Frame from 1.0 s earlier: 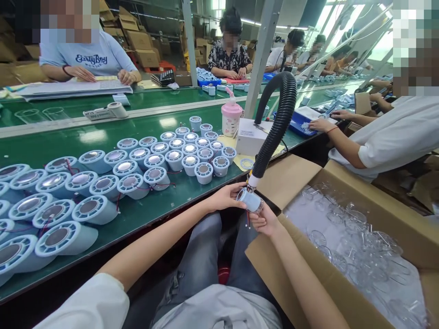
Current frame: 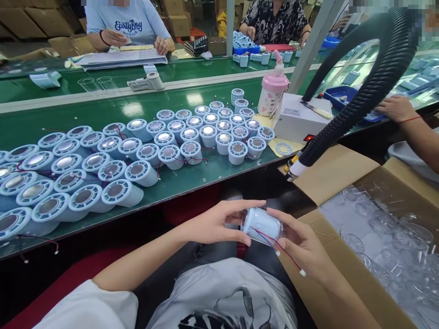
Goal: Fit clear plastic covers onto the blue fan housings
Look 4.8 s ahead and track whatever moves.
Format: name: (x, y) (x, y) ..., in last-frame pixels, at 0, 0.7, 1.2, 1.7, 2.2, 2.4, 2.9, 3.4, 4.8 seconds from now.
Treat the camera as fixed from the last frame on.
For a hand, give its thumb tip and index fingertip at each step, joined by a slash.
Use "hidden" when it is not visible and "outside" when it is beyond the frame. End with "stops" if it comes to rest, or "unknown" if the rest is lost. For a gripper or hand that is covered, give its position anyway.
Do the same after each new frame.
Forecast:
light blue fan housing: (262, 226) (194, 72) (181, 92) (192, 97) stops
clear plastic cover: (276, 230) (199, 82) hidden hidden hidden hidden hidden hidden hidden
light blue fan housing: (191, 152) (191, 152) (191, 152) (189, 151) (230, 214) (231, 227) (229, 233) (229, 239) (250, 230)
clear plastic cover: hidden hidden hidden (323, 207) (259, 216) (257, 215) (255, 220) (252, 221) (263, 234)
left hand: (252, 248)/(267, 205) (197, 81)/(183, 69) (192, 104)/(180, 111) (182, 161)/(199, 156) (221, 177)/(244, 204) (218, 182)/(248, 216) (238, 214)/(242, 225) (237, 227)/(240, 235) (245, 259)/(257, 210)
right hand: (275, 240)/(269, 213) (347, 225)/(344, 223) unknown

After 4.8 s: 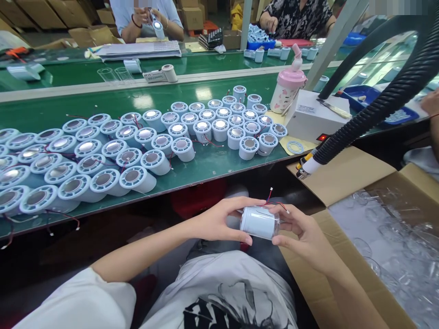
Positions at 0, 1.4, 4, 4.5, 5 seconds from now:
light blue fan housing: (258, 222) (262, 226) (239, 89) stops
light blue fan housing: (183, 148) (183, 148) (207, 174) (228, 200) (242, 207)
clear plastic cover: hidden hidden (318, 209) (257, 206) (259, 216)
left hand: (254, 247)/(267, 203) (251, 252)/(271, 210) (213, 183)/(204, 167) (233, 181)/(239, 195) (249, 230)/(253, 198)
right hand: (271, 236)/(268, 213) (273, 207)/(263, 236) (334, 211)/(320, 205) (261, 216)/(250, 198) (262, 209)/(265, 222)

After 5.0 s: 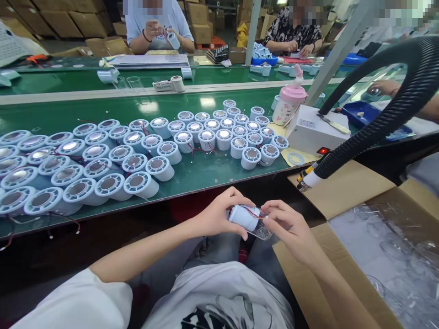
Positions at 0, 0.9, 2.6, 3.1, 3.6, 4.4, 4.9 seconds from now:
light blue fan housing: (244, 217) (288, 199) (71, 159) (71, 151) stops
clear plastic cover: (261, 227) (298, 208) hidden hidden hidden hidden hidden
light blue fan housing: (184, 141) (184, 141) (184, 141) (179, 145) (207, 179) (250, 220) (262, 239)
clear plastic cover: hidden hidden hidden hidden (286, 224) (266, 232) (280, 246)
left hand: (251, 241)/(255, 208) (288, 203)/(288, 192) (78, 167)/(50, 165) (189, 152)/(192, 145) (204, 161)/(214, 183) (253, 211)/(258, 212) (265, 265)/(270, 222)
right hand: (265, 220)/(267, 233) (290, 216)/(297, 202) unknown

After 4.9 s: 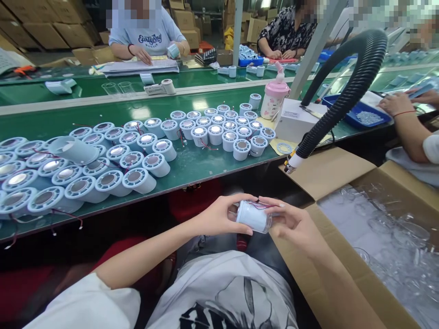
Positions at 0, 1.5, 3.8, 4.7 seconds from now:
light blue fan housing: (252, 217) (255, 203) (193, 96) (202, 93)
light blue fan housing: (200, 136) (200, 136) (200, 136) (197, 158)
left hand: (254, 236)/(259, 202) (250, 226)/(263, 192) (205, 95)/(202, 91) (196, 146)/(205, 156)
right hand: (267, 227)/(264, 217) (270, 196)/(264, 207) unknown

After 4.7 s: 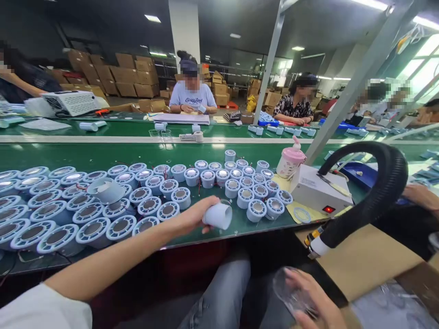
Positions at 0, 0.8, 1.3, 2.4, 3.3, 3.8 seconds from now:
light blue fan housing: (218, 217) (247, 303) (257, 281) (269, 298) (272, 301) (303, 262)
clear plastic cover: (294, 292) (276, 291) (274, 300) (287, 310) (290, 314) (314, 278)
left hand: (220, 204)/(225, 212) (263, 274)/(263, 295) (265, 314)/(270, 271) outside/(279, 275) outside/(283, 279) (300, 278)/(307, 247)
right hand: (286, 307)/(277, 274) (269, 301)/(260, 270) (272, 292)/(271, 310) outside/(283, 291) (293, 313)/(285, 290) (319, 276)/(311, 266)

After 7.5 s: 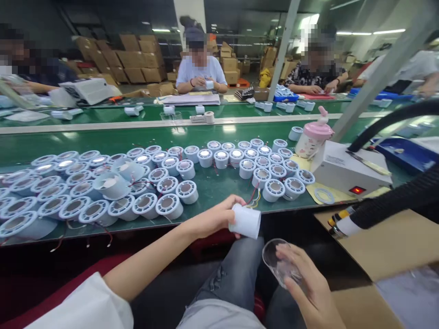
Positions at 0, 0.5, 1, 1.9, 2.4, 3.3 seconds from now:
light blue fan housing: (245, 221) (267, 257) (268, 252) (277, 259) (283, 268) (281, 270)
clear plastic cover: (282, 262) (291, 264) (290, 268) (291, 272) (301, 279) (300, 281)
left hand: (239, 220)/(244, 208) (277, 252)/(277, 256) (279, 258)/(279, 251) (275, 280)/(283, 242) (275, 301)/(293, 250) (272, 301)/(294, 253)
right hand: (287, 276)/(277, 254) (292, 273)/(284, 268) (283, 270)/(280, 269) (288, 287)/(284, 255) (297, 294)/(296, 261) (302, 254)/(288, 271)

